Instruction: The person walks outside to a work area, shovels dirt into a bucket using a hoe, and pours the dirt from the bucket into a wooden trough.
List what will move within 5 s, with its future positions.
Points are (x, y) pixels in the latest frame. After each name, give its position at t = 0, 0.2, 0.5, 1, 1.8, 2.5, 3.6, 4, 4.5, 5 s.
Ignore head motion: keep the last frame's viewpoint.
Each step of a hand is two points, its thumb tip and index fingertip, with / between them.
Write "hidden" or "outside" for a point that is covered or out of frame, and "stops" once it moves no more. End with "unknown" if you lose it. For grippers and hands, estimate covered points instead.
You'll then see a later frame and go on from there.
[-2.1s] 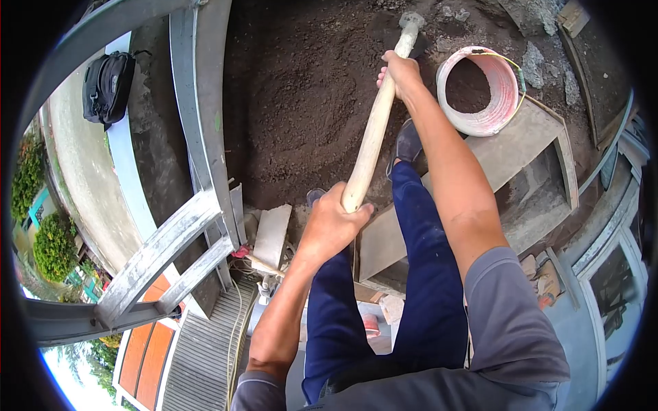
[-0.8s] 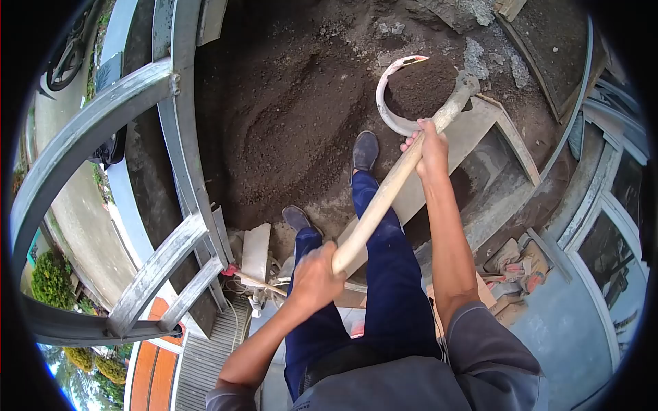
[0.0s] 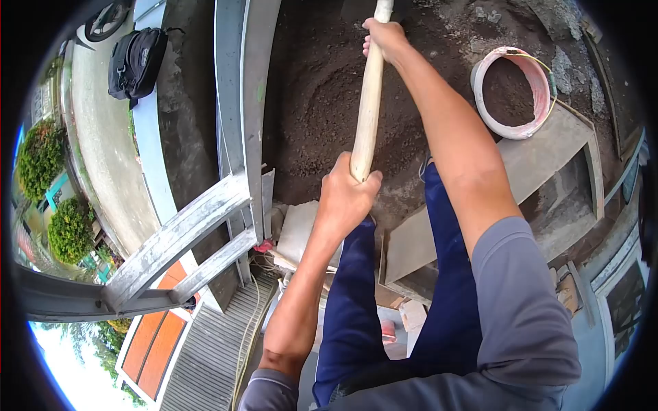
wooden-handled hoe: (374, 72) (334, 149) (338, 157) (439, 167) (505, 144) (379, 143) (450, 158) (352, 124) (357, 113) (348, 126)
red plastic bucket: (512, 94) (512, 94) (512, 94) (512, 94) (512, 94) (512, 94) (512, 94) (511, 91) (517, 92) (518, 138)
left hand: (380, 180)/(363, 177) (340, 238)/(330, 239) (347, 252)/(335, 247) (475, 390)/(463, 341) (426, 226)/(424, 210) (384, 257)/(370, 248) (392, 310)/(383, 291) (340, 231)/(330, 214) (357, 189)/(336, 149) (462, 86)/(462, 101)
right hand: (369, 26)/(372, 33) (324, 108)/(327, 113) (324, 125)/(327, 127) (437, 95)/(442, 107) (540, 109)/(539, 112) (367, 101)/(371, 107) (492, 114)/(484, 119) (542, 70)/(544, 74) (538, 95)/(536, 106) (625, 195)/(611, 209)

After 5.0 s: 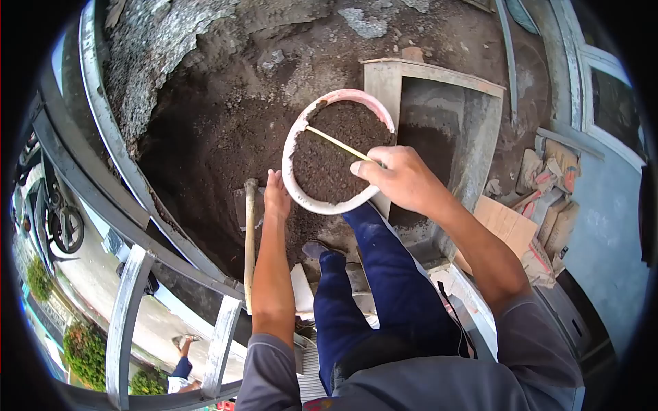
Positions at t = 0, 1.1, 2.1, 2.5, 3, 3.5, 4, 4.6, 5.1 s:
wooden-handled hoe: (250, 234) (250, 234) (250, 234) (250, 234) (250, 234) (271, 245) (223, 202) (255, 258) (264, 259)
red plastic bucket: (337, 151) (425, 168) (362, 128) (328, 104) stops
left hand: (272, 170)/(288, 167) (457, 201)/(449, 175) (328, 167)/(322, 166) (283, 135)/(307, 135) (264, 255)/(239, 251) (306, 301)/(294, 299) (247, 263)/(245, 265) (276, 296)/(275, 295) (301, 335)/(285, 317)
right hand: (358, 167)/(374, 176) (481, 182)/(480, 198) (402, 169)/(411, 191) (314, 102)/(326, 112) (326, 74)/(331, 65) (255, 225)/(262, 222) (198, 175)/(201, 176) (241, 243)/(244, 241) (245, 226)/(249, 225)

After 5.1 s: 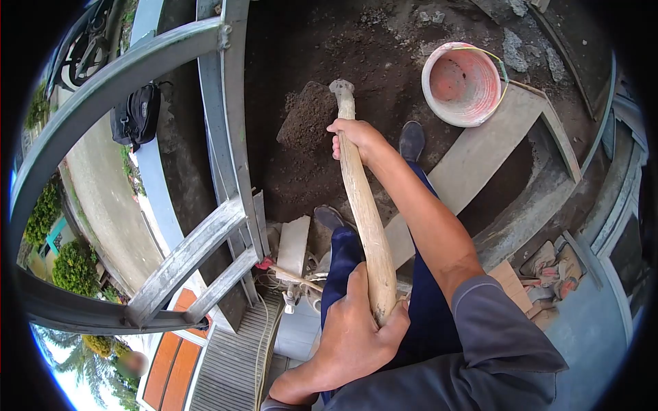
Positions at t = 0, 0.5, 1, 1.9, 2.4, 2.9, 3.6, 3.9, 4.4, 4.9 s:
wooden-handled hoe: (354, 175) (479, 153) (445, 135) (327, 189) (366, 190) (495, 176) (406, 96) (359, 82) (302, 180) (317, 191)
left hand: (403, 307)/(375, 268) (423, 273)/(417, 248) (404, 236)/(399, 221) (322, 255)/(315, 252) (403, 295)/(379, 270) (452, 332)/(450, 283) (372, 203)/(367, 192) (347, 178)/(339, 171) (298, 253)/(293, 251) (326, 264)/(314, 257)
right hand: (331, 127)/(335, 130) (481, 105)/(483, 109) (446, 87)/(453, 90) (323, 154)/(327, 156) (344, 142)/(351, 145) (484, 111)/(486, 118) (402, 49)/(414, 52) (350, 35)/(355, 38) (299, 147)/(303, 148) (303, 152)/(310, 153)

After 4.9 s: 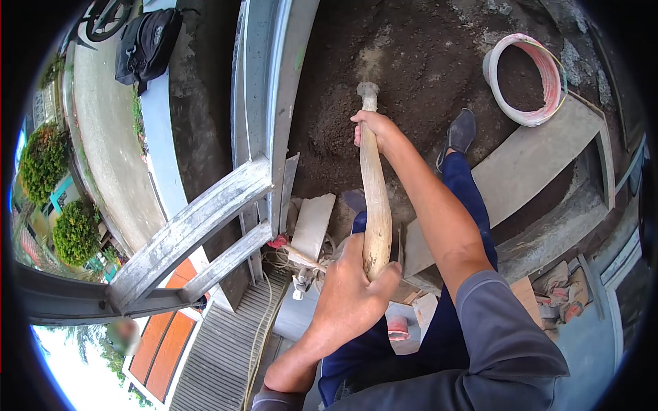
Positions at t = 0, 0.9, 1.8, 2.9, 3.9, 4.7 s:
wooden-handled hoe: (371, 164) (513, 137) (363, 59) (472, 182) (476, 137) (365, 90)
left hand: (396, 267)/(373, 253) (436, 213)/(436, 198) (363, 158)/(349, 159) (494, 380)/(483, 329) (411, 295)/(405, 286) (311, 157)/(301, 152)
right hand: (351, 117)/(358, 120) (552, 102)/(551, 107) (351, 16)/(357, 20) (467, 113)/(471, 122) (520, 95)/(516, 99) (562, 76)/(564, 80)

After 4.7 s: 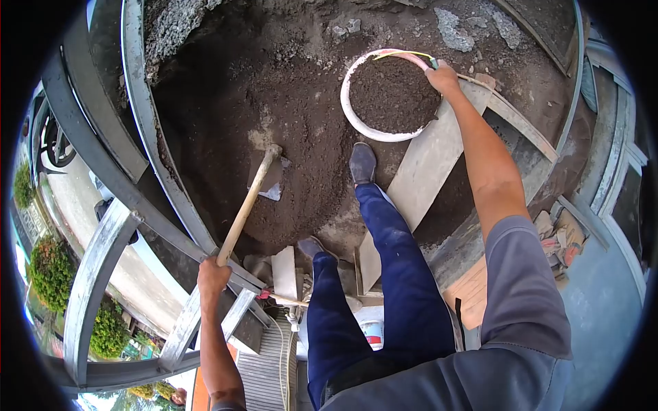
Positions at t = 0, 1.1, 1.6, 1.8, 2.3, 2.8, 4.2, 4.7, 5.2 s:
wooden-handled hoe: (252, 195) (242, 210) stops
red plastic bucket: (391, 96) (383, 245) (390, 291) (398, 292) (411, 279) (423, 274) (454, 290) (449, 299) (367, 226)
left hand: (226, 270)/(223, 265) (320, 263)/(314, 251) (375, 313)/(366, 312) (397, 321)/(390, 320) (441, 310)/(437, 310) (438, 308)/(440, 298) (424, 346)/(448, 335) (407, 338)/(423, 320) (301, 314)/(280, 293)
right hand: (430, 66)/(438, 66) (405, 359)/(406, 344) (416, 346)/(413, 339) (423, 337)/(418, 335) (445, 313)/(440, 309) (448, 287)/(442, 287) (464, 310)/(462, 300) (467, 323)/(464, 312) (406, 263)/(408, 251)

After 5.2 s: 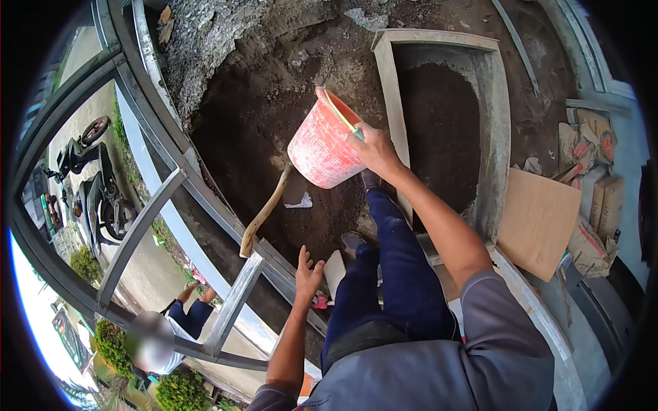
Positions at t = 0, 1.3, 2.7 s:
red plastic bucket: (329, 142) (277, 128) (277, 128)
left hand: (323, 262)/(302, 246) (412, 392)/(446, 335) outside
right hand: (346, 136)/(355, 136) (271, 329)/(286, 331) outside

